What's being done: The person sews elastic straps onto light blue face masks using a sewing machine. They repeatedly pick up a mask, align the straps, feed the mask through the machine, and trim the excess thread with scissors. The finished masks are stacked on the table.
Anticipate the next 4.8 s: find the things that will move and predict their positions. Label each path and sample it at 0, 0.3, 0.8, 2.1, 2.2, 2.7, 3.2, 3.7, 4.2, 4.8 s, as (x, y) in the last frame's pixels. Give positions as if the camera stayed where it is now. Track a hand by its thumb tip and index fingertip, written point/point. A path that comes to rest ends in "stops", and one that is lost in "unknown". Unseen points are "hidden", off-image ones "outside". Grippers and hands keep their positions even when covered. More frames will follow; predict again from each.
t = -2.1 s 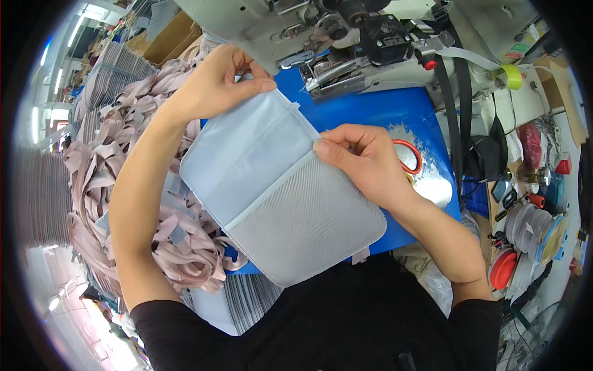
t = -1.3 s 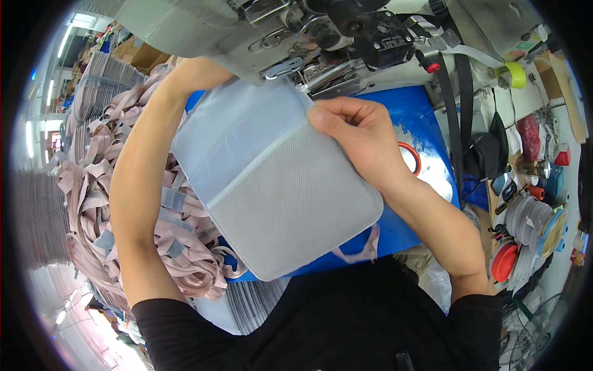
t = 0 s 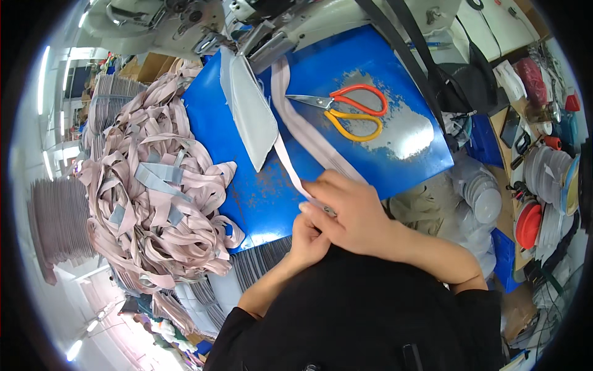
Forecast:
light blue fabric panel with mesh pocket and pink back: (248, 107) (248, 107) (245, 106) (214, 81) (212, 83) (201, 80) (156, 74) (148, 95) (255, 156) (212, 110)
pink zipper strap loop: (301, 153) (291, 176) (317, 165) (273, 165) (273, 166) (268, 160) (253, 136) (281, 125) (289, 135) (300, 150)
left hand: (338, 222)/(335, 211) (332, 208)/(323, 198) (357, 233)/(353, 221) (213, 142)/(239, 96) (209, 142)/(237, 95) (202, 133)/(234, 86) (196, 106)/(229, 69) (205, 98)/(226, 65) (254, 80)/(248, 69) (228, 164)/(251, 116)
right hand: (312, 200)/(305, 185) (292, 182)/(286, 162) (274, 105)/(268, 94) (253, 90)/(245, 74) (253, 90)/(245, 74) (250, 84)/(243, 69) (254, 78)/(250, 69) (254, 73)/(250, 70) (257, 74)/(251, 73) (278, 115)/(268, 89)

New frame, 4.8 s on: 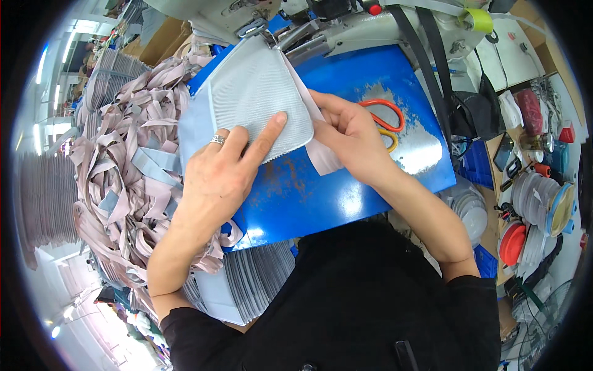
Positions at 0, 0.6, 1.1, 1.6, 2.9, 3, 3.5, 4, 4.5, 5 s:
light blue fabric panel with mesh pocket and pink back: (243, 102) (215, 52) (201, 51) (274, 187) (226, 66) (235, 61) (225, 54) (283, 160) (250, 91) (254, 94)
pink zipper strap loop: (322, 156) (285, 108) (289, 112) hidden (273, 116) (268, 109) (273, 123) (298, 174) (282, 148) (293, 127)
left hand: (245, 162)/(282, 116) (216, 93)/(262, 63) (227, 89)/(260, 57) (283, 89)/(280, 78) (222, 110)/(267, 77) (217, 96)/(259, 66) (235, 91)/(260, 61) (286, 86)/(279, 57) (255, 135)/(253, 104) (262, 134)/(263, 101)
right hand: (307, 119)/(297, 90) (284, 76)/(276, 65) (286, 74)/(277, 67) (285, 77)/(279, 67) (285, 76)/(278, 67) (284, 68)/(279, 63) (284, 70)/(279, 65) (293, 90)/(289, 78) (300, 139)/(293, 131) (298, 85)/(299, 59)

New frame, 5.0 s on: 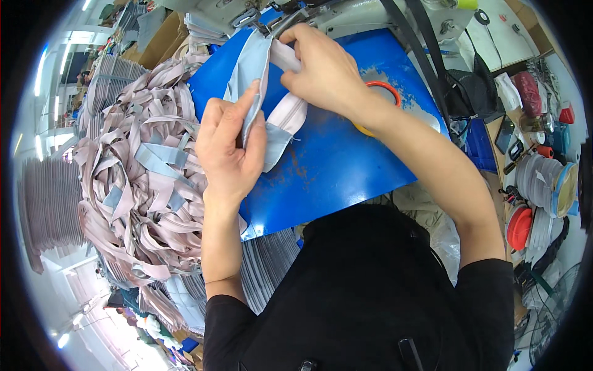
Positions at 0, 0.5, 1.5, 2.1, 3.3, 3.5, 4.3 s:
light blue fabric panel with mesh pocket and pink back: (248, 79) (251, 86) (237, 50) (243, 45) (289, 136) (290, 131) (258, 113)
pink zipper strap loop: (289, 111) (308, 135) (263, 83) (268, 80) (349, 159) hidden hidden
left hand: (258, 117)/(257, 84) (290, 129)/(307, 100) (242, 86)/(250, 45) (235, 79)/(257, 53) (280, 62)/(273, 57) (280, 70)/(273, 53) (214, 133)/(198, 114)
right hand: (291, 71)/(290, 47) (312, 113)/(305, 107) (268, 59)/(270, 55) (274, 65)/(274, 61) (280, 50)/(274, 60) (285, 71)/(286, 67) (283, 49)/(271, 57)

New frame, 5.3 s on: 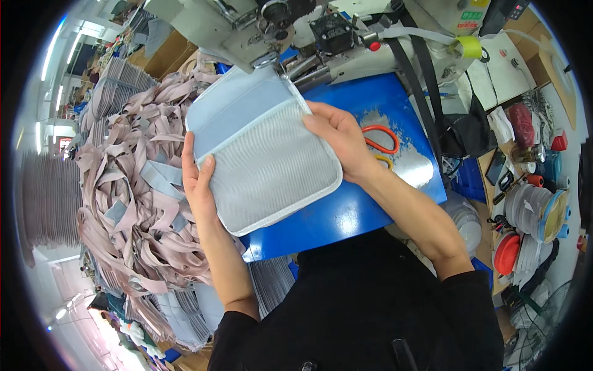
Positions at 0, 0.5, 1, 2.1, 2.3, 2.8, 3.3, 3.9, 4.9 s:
light blue fabric panel with mesh pocket and pink back: (259, 148) (237, 110) (240, 95) (234, 133) (237, 132) (304, 180) (299, 208) (279, 233) (279, 233)
pink zipper strap loop: hidden (281, 152) (269, 132) (271, 161) (275, 157) hidden hidden hidden hidden
scissors with red and yellow handles: (378, 145) (378, 145) (378, 145) (366, 154) (328, 136) (355, 128) (380, 121) stops
plain light blue fabric panel: hidden hidden hidden hidden hidden hidden (210, 304) (235, 325) (293, 251)
left hand: (211, 157)/(192, 133) (192, 109)/(177, 91) (201, 110)/(207, 98) (216, 157)/(211, 148) (216, 155)/(212, 146) (281, 259)/(299, 223) (260, 271)/(256, 268) (235, 300)/(227, 273) (253, 213)/(251, 221)
right hand: (306, 118)/(291, 107) (302, 105)/(292, 91) unknown

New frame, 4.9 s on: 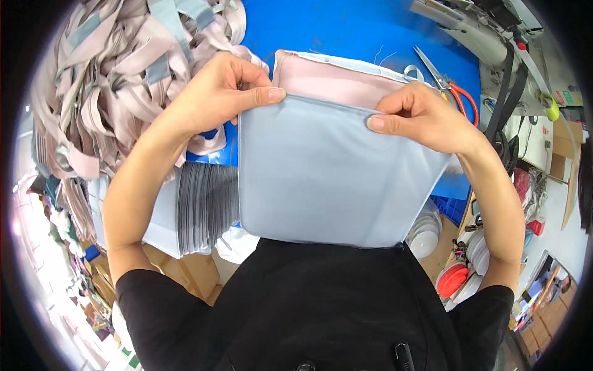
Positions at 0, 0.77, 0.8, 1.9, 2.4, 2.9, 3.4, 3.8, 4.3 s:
light blue fabric panel with mesh pocket and pink back: (338, 83) (339, 57) (337, 56) (357, 101) (356, 105) (358, 107) (362, 77) hidden hidden
plain light blue fabric panel: (334, 172) (351, 124) (354, 125) (363, 159) (360, 160) (364, 162) (401, 132) (397, 46) (373, 19)
left hand: (281, 96)/(268, 107) (283, 56)/(279, 49) (279, 59)/(274, 51) (285, 111)/(278, 98) (288, 117)/(271, 108) (289, 114)/(262, 115) (303, 53)/(283, 51) outside outside
right hand: (372, 129)/(383, 136) (390, 89)/(393, 85) (396, 94)/(399, 88) (407, 135)/(429, 132) (406, 137)/(430, 136) (408, 140)/(438, 141) (423, 119)/(424, 106) (427, 58)/(416, 64) (424, 23)/(409, 30)

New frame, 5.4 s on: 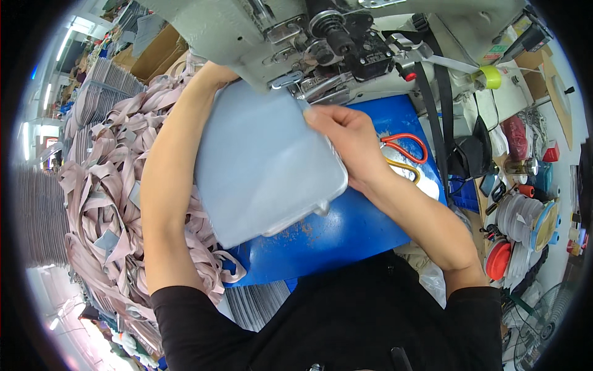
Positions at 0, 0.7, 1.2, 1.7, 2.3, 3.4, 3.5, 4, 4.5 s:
light blue fabric panel with mesh pocket and pink back: hidden (297, 167) (267, 173) (240, 179) (258, 155) (242, 147) (221, 169) (259, 167) (275, 176)
plain light blue fabric panel: (267, 158) (256, 126) (246, 128) (245, 125) (224, 110) (221, 105) (229, 107) (255, 104) (228, 99)
left hand: (268, 49)/(272, 35) (282, 151)/(275, 146) (311, 153)/(316, 153) (302, 163)/(301, 138) (231, 96)/(247, 97) (312, 172)/(314, 156) (307, 159)/(306, 130) (216, 127)/(270, 102) (234, 142)/(273, 110)
right hand: (308, 116)/(301, 120) (309, 148)/(315, 130) (314, 143)/(307, 141) (293, 105)/(290, 110) (291, 105)/(292, 112) (295, 124)/(296, 118) (297, 123)/(296, 115) (299, 127)/(292, 117) (297, 119)/(292, 112)

